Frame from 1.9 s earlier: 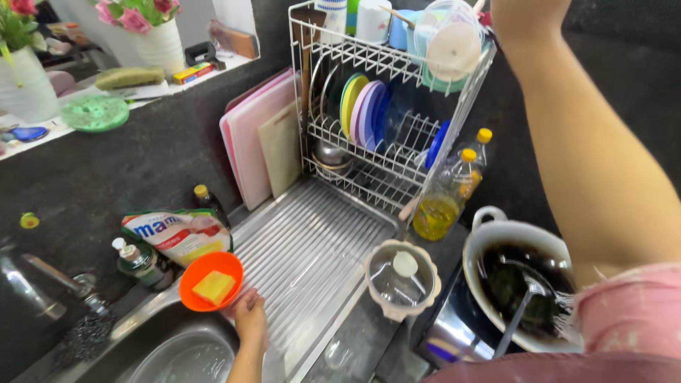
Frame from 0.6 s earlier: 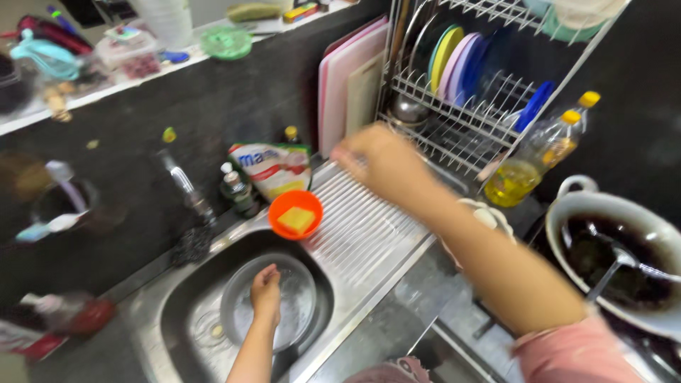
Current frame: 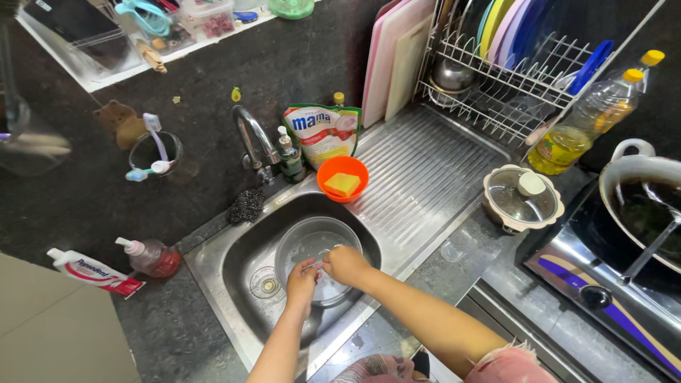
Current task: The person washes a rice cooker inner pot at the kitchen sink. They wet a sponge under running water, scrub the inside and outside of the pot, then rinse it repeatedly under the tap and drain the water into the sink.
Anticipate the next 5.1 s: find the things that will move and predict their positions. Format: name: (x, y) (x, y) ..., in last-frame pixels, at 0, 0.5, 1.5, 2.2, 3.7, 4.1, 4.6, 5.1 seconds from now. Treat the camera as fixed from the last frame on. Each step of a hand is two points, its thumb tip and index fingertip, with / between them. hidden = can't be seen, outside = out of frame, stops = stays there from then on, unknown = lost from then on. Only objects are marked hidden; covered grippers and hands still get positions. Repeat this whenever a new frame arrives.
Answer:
gray rice cooker inner pot: (318, 259) (333, 267) (335, 263) (333, 254) (349, 264) stops
left hand: (315, 268)/(316, 259) (316, 283)/(310, 274) (320, 296)/(309, 289) (325, 291)/(313, 278) (292, 246)/(299, 254) (289, 265)/(303, 272) (333, 307)/(339, 300) (332, 305)/(340, 301)
right hand: (323, 266)/(328, 266) (334, 283)/(338, 284) (344, 296)/(348, 295) (355, 292)/(351, 290) (307, 231)/(325, 226) (302, 248)/(315, 236) (293, 241)/(312, 238) (296, 226)/(317, 226)

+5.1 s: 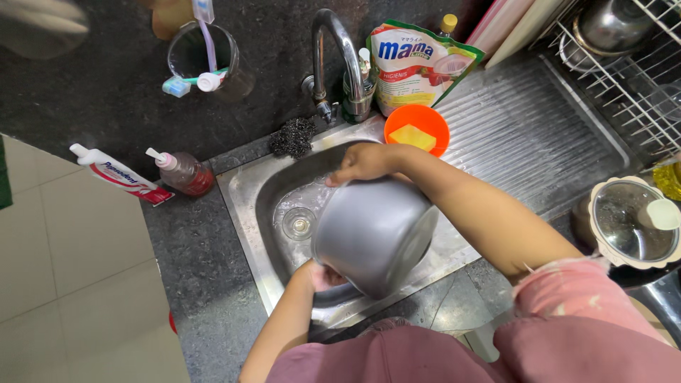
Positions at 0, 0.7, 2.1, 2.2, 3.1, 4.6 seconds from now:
gray rice cooker inner pot: (373, 235) (367, 219) (351, 205) (350, 205) (350, 201) (365, 240)
yellow sponge: (413, 137) (413, 137) (391, 114) (382, 111) (368, 72) (364, 243)
left hand: (346, 262)/(353, 259) (328, 252)/(323, 224) (326, 244)/(296, 206) (327, 245)/(296, 206) (329, 241)/(297, 207) (337, 283)/(307, 241)
right hand: (332, 185)/(354, 187) (400, 210)/(412, 211) (401, 113)/(393, 94) (387, 105)/(382, 88) (360, 50)/(363, 61) (364, 254)/(365, 229)

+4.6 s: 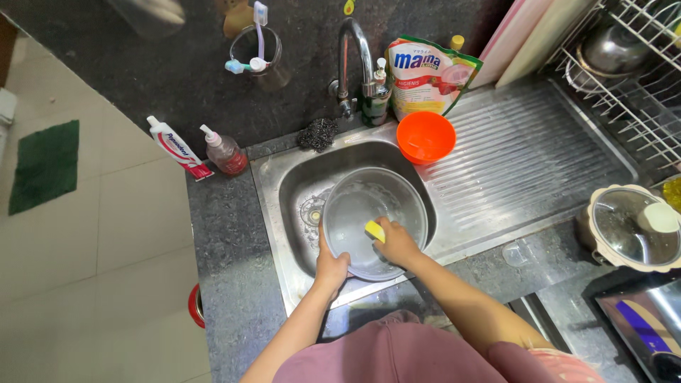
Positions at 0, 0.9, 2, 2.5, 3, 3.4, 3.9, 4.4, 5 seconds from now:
yellow sponge: (375, 231) (370, 255) (380, 243) (373, 222) (371, 194) (359, 255) (343, 244) (343, 206) (362, 190)
left hand: (346, 259)/(323, 219) (344, 254)/(325, 224) (352, 265)/(321, 237) (350, 259)/(319, 232) (359, 257)/(336, 228) (356, 264)/(341, 245) (360, 261)/(357, 251) (361, 260)/(356, 247) (362, 261)/(353, 246)
right hand: (374, 242)/(377, 219) (366, 264)/(370, 250) (384, 244)/(383, 241) (376, 228)/(376, 210) (374, 213)/(375, 193) (362, 256)/(354, 245) (353, 245)/(342, 238) (354, 215)/(346, 211) (372, 208)/(365, 197)

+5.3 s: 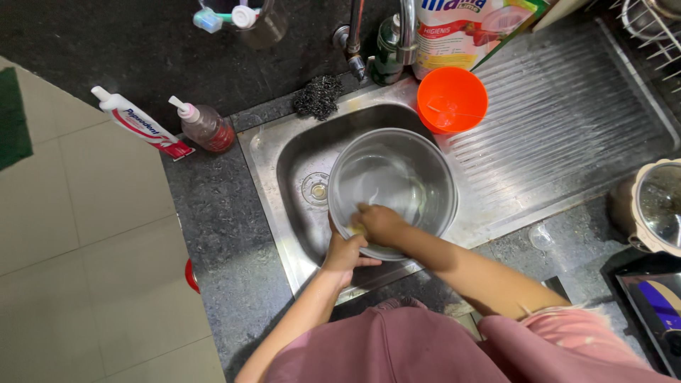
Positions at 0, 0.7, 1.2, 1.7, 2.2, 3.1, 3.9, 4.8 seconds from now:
gray rice cooker inner pot: (392, 193) (396, 191) (397, 194) (386, 189) (390, 198) (402, 223) (399, 226) (409, 223)
yellow sponge: (358, 228) (349, 214) (366, 165) (379, 198) (353, 230) (359, 235) (410, 209) (366, 246)
left hand: (365, 242)/(353, 212) (368, 240)/(362, 218) (369, 243)/(336, 209) (358, 239)/(339, 204) (359, 242)/(324, 207) (361, 261)/(332, 218) (362, 272)/(328, 228) (369, 272)/(339, 230)
right hand: (366, 229)/(356, 220) (361, 218)/(347, 205) (376, 173)/(371, 161) (385, 196)/(382, 184) (363, 228)/(355, 213) (373, 242)/(363, 226) (405, 220)/(406, 213) (371, 252)/(369, 233)

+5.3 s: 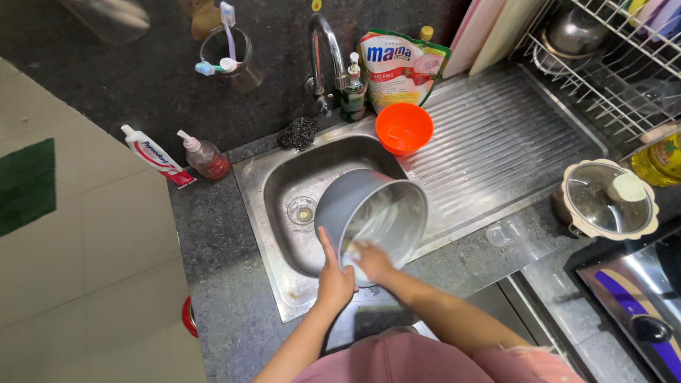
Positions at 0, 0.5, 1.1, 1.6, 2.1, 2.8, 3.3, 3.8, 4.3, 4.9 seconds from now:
gray rice cooker inner pot: (371, 226) (371, 226) (367, 227) (360, 230) (359, 225) (360, 226) (360, 227) (357, 229) (357, 230) (368, 227)
yellow sponge: (352, 254) (368, 249) (348, 252) (349, 258) (370, 242) (380, 230) (380, 230) (362, 243) (347, 260) (382, 218)
left hand: (347, 270)/(314, 229) (340, 266)/(311, 225) (338, 266)/(309, 224) (316, 251)/(306, 219) (329, 258)/(309, 220) (326, 256)/(315, 211) (328, 259)/(316, 214) (319, 256)/(319, 209) (329, 259)/(317, 242) (331, 259)/(318, 214)
right hand: (359, 262)/(359, 238) (372, 258)/(372, 239) (361, 261)/(357, 244) (353, 270)/(353, 253) (375, 251)/(371, 237) (383, 243)/(381, 232) (385, 242)/(381, 225) (367, 259)/(363, 243) (355, 274)/(354, 256) (385, 234)/(383, 218)

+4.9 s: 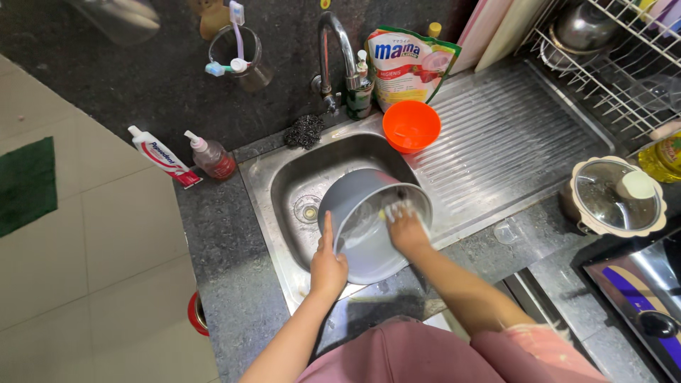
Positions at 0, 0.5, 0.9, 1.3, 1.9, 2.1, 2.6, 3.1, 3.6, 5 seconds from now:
yellow sponge: (385, 214) (391, 202) (372, 248) (357, 257) (388, 216) (357, 256) (369, 192) (350, 256) hidden (350, 255)
left hand: (337, 257)/(324, 212) (333, 254)/(322, 208) (339, 245)/(337, 199) (347, 262)/(319, 230) (343, 247)/(335, 202) (342, 245)/(335, 198) (339, 244)/(332, 197) (334, 250)/(325, 204) (335, 253)/(318, 208) (333, 239)/(317, 216)
right hand: (389, 230)/(386, 214) (397, 223)/(395, 214) (383, 258)/(379, 239) (366, 267)/(362, 252) (393, 231)/(388, 218) (370, 263)/(363, 248) (389, 202)/(377, 200) (363, 262)/(359, 249) (340, 225)/(336, 212) (344, 257)/(345, 245)

